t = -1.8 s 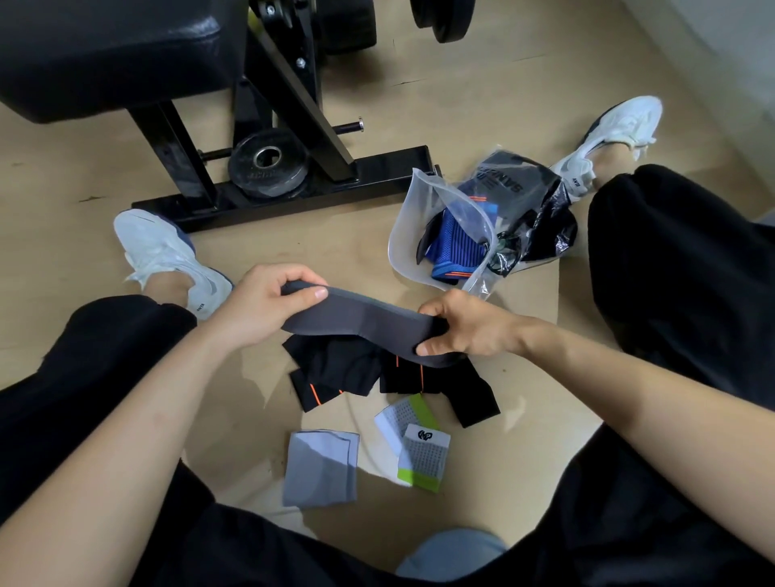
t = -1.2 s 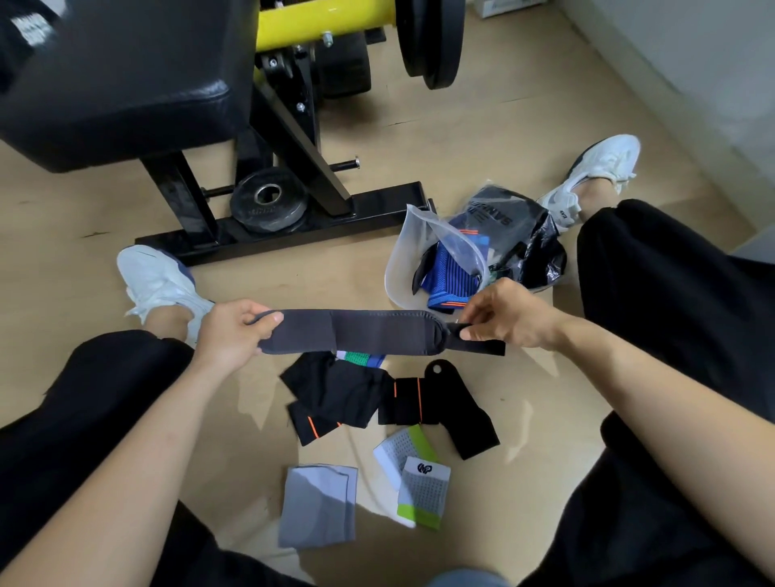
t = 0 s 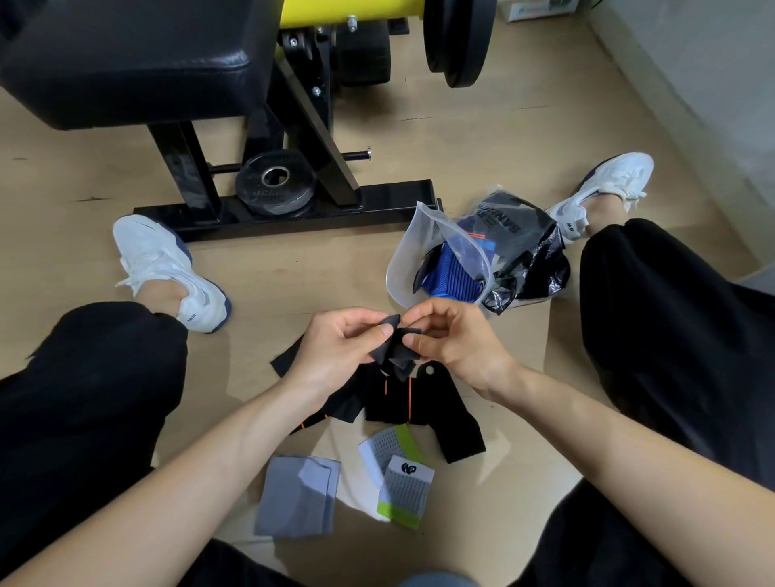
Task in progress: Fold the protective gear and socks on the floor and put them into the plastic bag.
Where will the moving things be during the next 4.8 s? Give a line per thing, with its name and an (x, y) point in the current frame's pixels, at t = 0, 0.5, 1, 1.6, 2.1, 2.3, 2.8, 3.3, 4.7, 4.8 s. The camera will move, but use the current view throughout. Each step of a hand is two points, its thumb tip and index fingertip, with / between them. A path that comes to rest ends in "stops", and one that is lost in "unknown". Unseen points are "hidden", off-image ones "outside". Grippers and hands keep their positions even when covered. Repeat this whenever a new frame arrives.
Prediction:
dark gray wrist strap: (395, 350) (399, 355) (390, 348) (382, 341) (398, 326) (396, 317) (393, 316) (382, 320) (458, 288) (460, 293)
left hand: (386, 328)/(391, 320) (383, 330)/(391, 317) (350, 298)/(360, 295) (344, 299)/(348, 294) (395, 337)/(401, 318) (403, 345)/(407, 320) (387, 319)/(384, 282) (382, 327)/(387, 297) (464, 289)/(464, 302) (467, 288)/(473, 301)
right hand: (407, 340)/(406, 325) (410, 323)/(404, 314) (405, 356)/(400, 327) (416, 356)/(397, 329) (413, 333)/(407, 301) (414, 322)/(405, 297) (419, 325)/(409, 292) (418, 322)/(414, 292) (488, 271)/(473, 239) (487, 276)/(472, 243)

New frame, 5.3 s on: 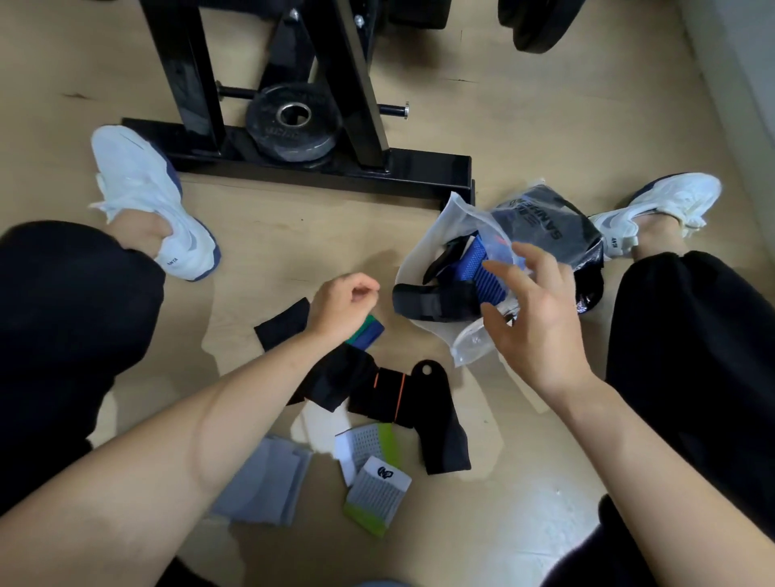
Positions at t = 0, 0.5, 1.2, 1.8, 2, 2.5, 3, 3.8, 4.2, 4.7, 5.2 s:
green, white and blue wristband: (364, 330) (367, 333) (393, 371) (406, 343) (410, 342) (406, 359) (394, 356) (496, 286) (510, 326) (501, 335) (501, 335)
clear plastic zip bag: (500, 258) (500, 258) (500, 258) (500, 258) (500, 258) (500, 258) (500, 258) (515, 260) (508, 267) (511, 272) (511, 272)
left hand: (372, 294)/(380, 290) (356, 330)/(346, 328) (372, 362)/(377, 320) (385, 332)/(381, 317) (383, 337)/(384, 310) (394, 311)/(391, 334) (390, 360)/(404, 353) (486, 301)/(499, 286) (508, 312)/(522, 308) (423, 343)/(434, 336) (385, 401)/(391, 372)
right hand: (488, 310)/(489, 268) (411, 384)/(398, 369) (402, 373)/(402, 348) (423, 340)/(420, 313) (431, 336)/(427, 302) (448, 342)/(428, 328) (473, 303)/(475, 283) (549, 293)/(532, 239) (542, 308)/(532, 253) (513, 313)/(505, 276) (445, 389)/(434, 368)

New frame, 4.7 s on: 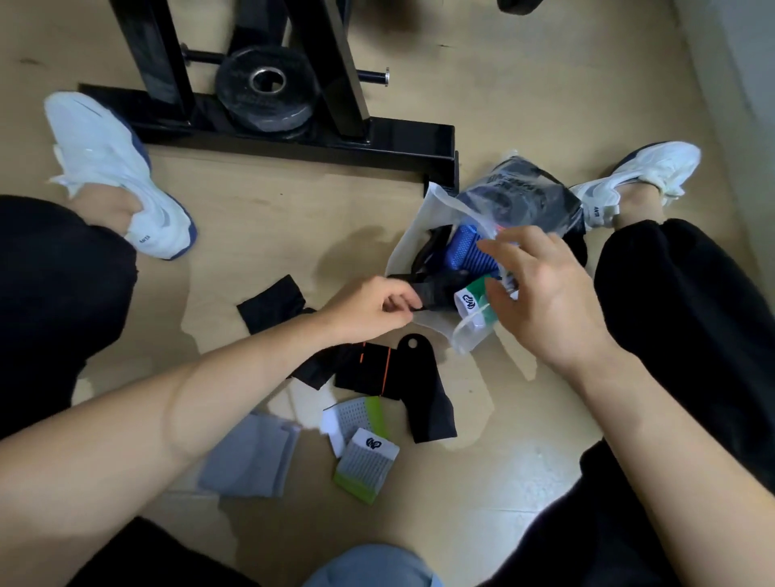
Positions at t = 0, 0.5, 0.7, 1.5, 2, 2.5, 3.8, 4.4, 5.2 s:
black wristband with orange stripes: (373, 369) (375, 382) (379, 381) (349, 359) (396, 360) (399, 355) (380, 329) (372, 341) (378, 345)
left hand: (408, 315)/(419, 308) (372, 375)/(377, 346) (378, 376)/(380, 362) (348, 348)/(347, 344) (361, 328)/(379, 326) (374, 336)/(375, 303) (349, 286)/(356, 290) (356, 326)/(361, 292) (374, 337)/(383, 316)
right hand: (496, 281)/(488, 245) (430, 359)/(419, 340) (419, 369)/(414, 350) (347, 369)/(366, 339) (389, 329)/(384, 333) (397, 335)/(389, 316) (382, 349)/(387, 302) (390, 336)/(394, 333) (410, 320)/(402, 311)

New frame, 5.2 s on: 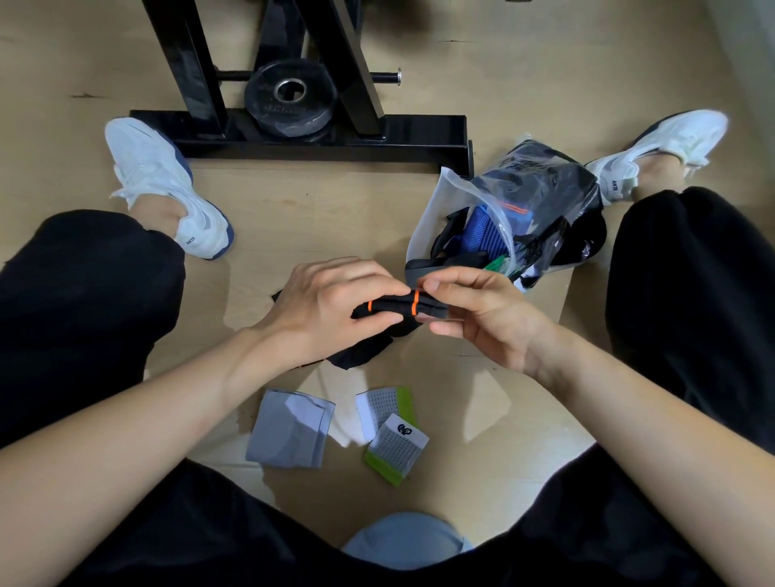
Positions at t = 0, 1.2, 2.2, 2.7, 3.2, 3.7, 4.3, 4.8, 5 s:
black wristband with orange stripes: (398, 305) (496, 234) (494, 253) (493, 263) stops
dark gray wrist strap with thumb hole: hidden (362, 300) (388, 310) (404, 314) (390, 300) (373, 277) (373, 259) (425, 263) (422, 270)
left hand: (396, 305)/(403, 285) (505, 238)/(492, 235) (376, 321)/(371, 297) (390, 314)/(387, 312) (337, 232)/(333, 233) (269, 195)/(255, 193) (255, 216)/(242, 206) (371, 242)/(373, 232) (390, 255)/(392, 247)
right hand: (428, 288)/(420, 281) (527, 244)/(513, 198) (463, 275)/(452, 252) (405, 344)/(402, 320) (396, 322)/(405, 321) (425, 328)/(429, 322) (464, 286)/(464, 284) (457, 261)/(451, 259) (439, 265)/(432, 263)

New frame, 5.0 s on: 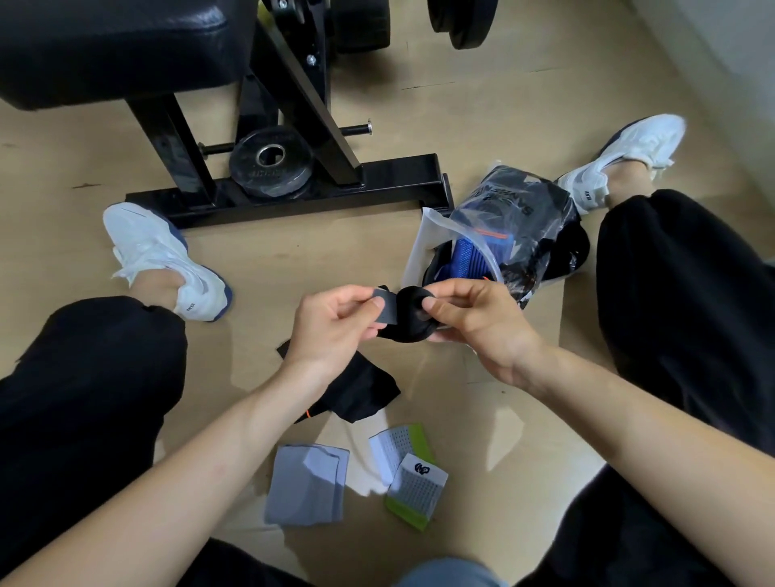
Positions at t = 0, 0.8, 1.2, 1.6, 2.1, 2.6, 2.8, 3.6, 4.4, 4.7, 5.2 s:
dark gray wrist strap with thumb hole: (406, 315) (394, 320) (391, 320) (382, 312) (391, 309) (403, 310) (388, 315) (410, 294) (414, 296) (447, 281) (467, 267)
left hand: (377, 301)/(378, 292) (378, 299)/(380, 300) (351, 275)/(361, 275) (328, 282)/(329, 283) (355, 290)/(356, 292) (410, 330)/(401, 303) (403, 326)/(393, 307) (409, 326)/(409, 273) (409, 314)/(419, 274) (442, 302)/(451, 265) (476, 288)/(478, 258)
right hand: (425, 303)/(419, 302) (418, 308)/(418, 274) (413, 331)/(408, 312) (429, 314)/(428, 296) (431, 306)/(435, 291) (416, 313)/(416, 295) (414, 314)/(411, 297) (422, 299)/(425, 275) (496, 268)/(468, 251) (505, 262)/(482, 239) (510, 256)/(489, 232)

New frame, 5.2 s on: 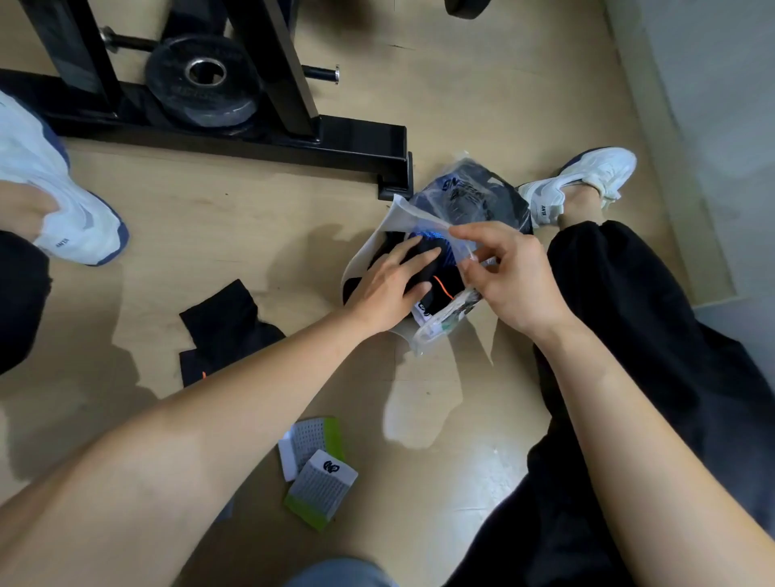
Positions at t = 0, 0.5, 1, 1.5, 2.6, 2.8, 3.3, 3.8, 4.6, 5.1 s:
dark gray wrist strap with thumb hole: (419, 261) (442, 286) (438, 291) (423, 296) (416, 293) (416, 293) (416, 293) hidden hidden hidden
black sock: (232, 329) (232, 329) (232, 329) (232, 329) (275, 374) (286, 385) (325, 387) (358, 321) (336, 341) (346, 358)
left hand: (423, 285)/(431, 253) (458, 292)/(457, 289) (454, 304)/(448, 297) (403, 322)/(420, 297) (290, 363)/(293, 353) (309, 367)/(310, 356) (273, 389)/(224, 369) (243, 290)/(244, 292) (321, 310)/(325, 301) (326, 321)/(350, 309)
right hand: (468, 261)/(452, 230) (469, 268)/(452, 231) (462, 284)/(442, 254) (448, 292)/(432, 257) (332, 382)/(331, 344) (321, 372)/(323, 323) (356, 341)/(354, 328) (432, 281)/(434, 274) (361, 306)/(351, 293) (358, 322)/(353, 303)

